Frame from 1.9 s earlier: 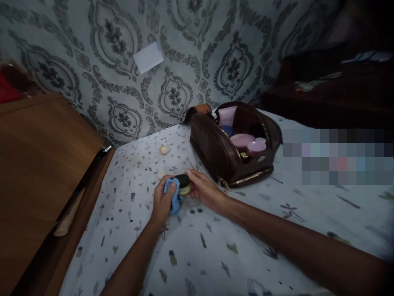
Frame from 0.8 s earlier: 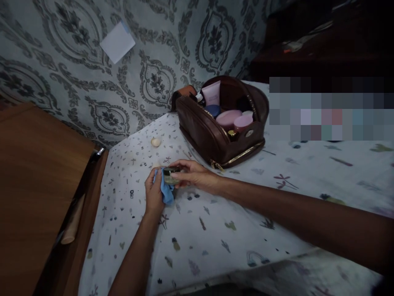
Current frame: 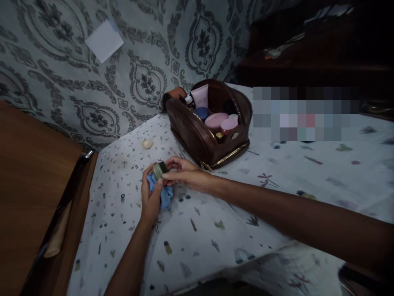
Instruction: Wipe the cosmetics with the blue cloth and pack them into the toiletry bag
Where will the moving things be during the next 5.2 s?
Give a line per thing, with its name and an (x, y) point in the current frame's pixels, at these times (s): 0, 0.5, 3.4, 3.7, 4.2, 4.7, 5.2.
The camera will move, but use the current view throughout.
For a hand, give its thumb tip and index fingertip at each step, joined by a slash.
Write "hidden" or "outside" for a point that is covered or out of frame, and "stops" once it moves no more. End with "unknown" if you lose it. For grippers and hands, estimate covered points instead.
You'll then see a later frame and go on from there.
blue cloth: (163, 193) (157, 171) (169, 115) (169, 115) (172, 117) (146, 136) (144, 175)
jar with dark green lid: (160, 170) (174, 134) hidden hidden hidden hidden hidden
left hand: (160, 177)/(155, 165) (148, 150)/(151, 147) (191, 103)/(183, 107) (190, 104)/(183, 108) (189, 100)/(185, 97) (145, 119)/(144, 118) (149, 165)/(150, 162)
right hand: (162, 177)/(165, 165) (175, 149)/(173, 125) unknown

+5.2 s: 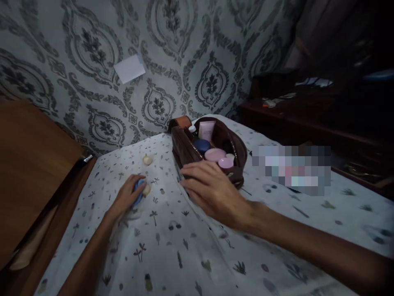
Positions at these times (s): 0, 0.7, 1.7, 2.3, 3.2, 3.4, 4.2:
blue cloth: (139, 192) (156, 196) (157, 205) (157, 204) (158, 203) (159, 204) (151, 204)
small jar with yellow lid: (147, 190) (163, 195) (157, 202) (162, 200) (165, 192) (168, 194) (171, 192)
left hand: (145, 183)/(147, 179) (162, 193)/(161, 192) (160, 196)/(160, 197) (160, 199)/(158, 191) (165, 201)/(161, 191) (167, 203)/(164, 191) (153, 199)/(151, 189)
right hand: (189, 185)/(181, 188) (163, 205)/(163, 194) (163, 216)/(161, 201) (162, 211)/(164, 198) (165, 196)/(167, 195) (168, 190)/(168, 192) (165, 204)/(173, 192)

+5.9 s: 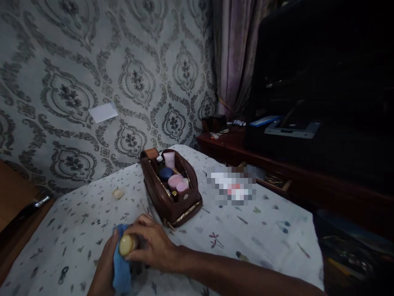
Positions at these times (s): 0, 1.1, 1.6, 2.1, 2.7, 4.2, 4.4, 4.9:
blue cloth: (121, 265) (127, 276) (136, 264) (138, 264) (136, 264) (127, 254) (124, 259) (114, 257)
small jar with yellow lid: (127, 244) (131, 239) (160, 159) (156, 161) (158, 163) (158, 166) stops
small jar with yellow lid: (118, 193) (118, 193) (118, 193) (118, 193) (118, 193) (136, 238) (135, 240) (131, 233)
left hand: (117, 228)/(124, 228) (139, 236)/(145, 237) (144, 238)/(148, 247) (146, 242)/(149, 251) (144, 239)/(148, 250) (127, 238)/(132, 227) (126, 241)/(131, 231) (121, 238)/(120, 227)
right hand: (119, 265)/(121, 236) (126, 255)/(125, 235) (157, 165)/(160, 153) (157, 161)/(156, 161) (157, 159)/(159, 162) (139, 246)/(136, 236) (139, 251)/(136, 244) (129, 243)/(127, 235)

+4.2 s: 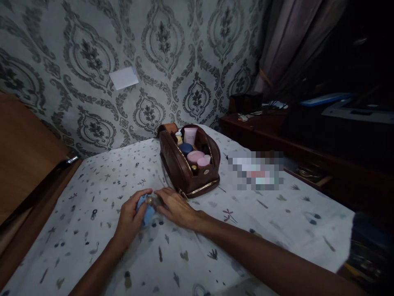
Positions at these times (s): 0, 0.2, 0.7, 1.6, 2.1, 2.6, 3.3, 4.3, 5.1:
blue cloth: (147, 210) (144, 213) (135, 210) (139, 207) (141, 201) (143, 214) (142, 213) (145, 220) (145, 220)
left hand: (147, 198)/(151, 190) (147, 200)/(151, 194) (141, 197)/(139, 189) (134, 198)/(134, 186) (141, 201)/(141, 190) (145, 205)/(145, 196) (139, 197)/(140, 192) (149, 204)/(148, 193) (149, 205)/(148, 192)
right hand: (156, 206)/(154, 198) (156, 210)/(153, 204) (148, 203)/(146, 196) (149, 193)/(151, 193) (150, 193)/(152, 193) (148, 202)/(149, 203) (146, 209)/(148, 194) (148, 189)/(153, 202) (149, 190)/(153, 200)

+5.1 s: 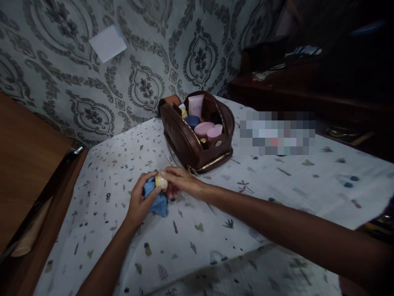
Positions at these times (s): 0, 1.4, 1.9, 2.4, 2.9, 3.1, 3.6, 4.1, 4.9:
blue cloth: (156, 200) (154, 191) (155, 197) (157, 199) (158, 199) (157, 198) (152, 176) (161, 142) (185, 152)
small jar with yellow lid: (161, 181) (159, 178) (156, 180) (160, 180) (159, 183) (158, 182) (159, 172) (163, 153) (185, 131)
left hand: (159, 186)/(156, 173) (157, 181)/(151, 171) (149, 179)/(150, 174) (152, 178)/(152, 175) (153, 178)/(156, 175) (153, 177)/(153, 174) (157, 163)/(153, 165) (167, 134)/(162, 133) (180, 141)/(186, 128)
right hand: (156, 170)/(162, 181) (157, 184)/(161, 174) (154, 183)/(151, 174) (157, 190)/(162, 177) (161, 191)/(153, 177) (162, 189)/(154, 177) (160, 178)/(161, 166) (166, 156)/(169, 140) (196, 127)/(190, 128)

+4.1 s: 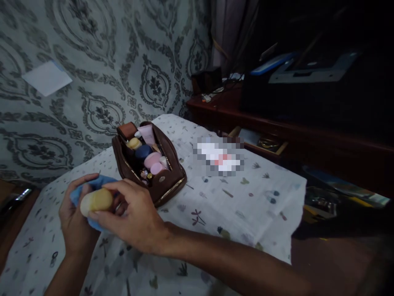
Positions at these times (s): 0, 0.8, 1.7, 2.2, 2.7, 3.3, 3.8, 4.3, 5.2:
blue cloth: (92, 191) (125, 195) (132, 207) (132, 205) (132, 207) stops
small jar with yellow lid: (97, 202) (133, 164) (135, 165) hidden hidden (133, 144) (145, 151) (142, 151) (141, 151)
left hand: (97, 182)/(98, 177) (119, 183)/(125, 166) (125, 185)/(122, 173) (125, 185)/(124, 174) (126, 187)/(126, 176) stops
right hand: (82, 218)/(95, 191) (139, 162)/(134, 163) (164, 140)/(160, 135) unknown

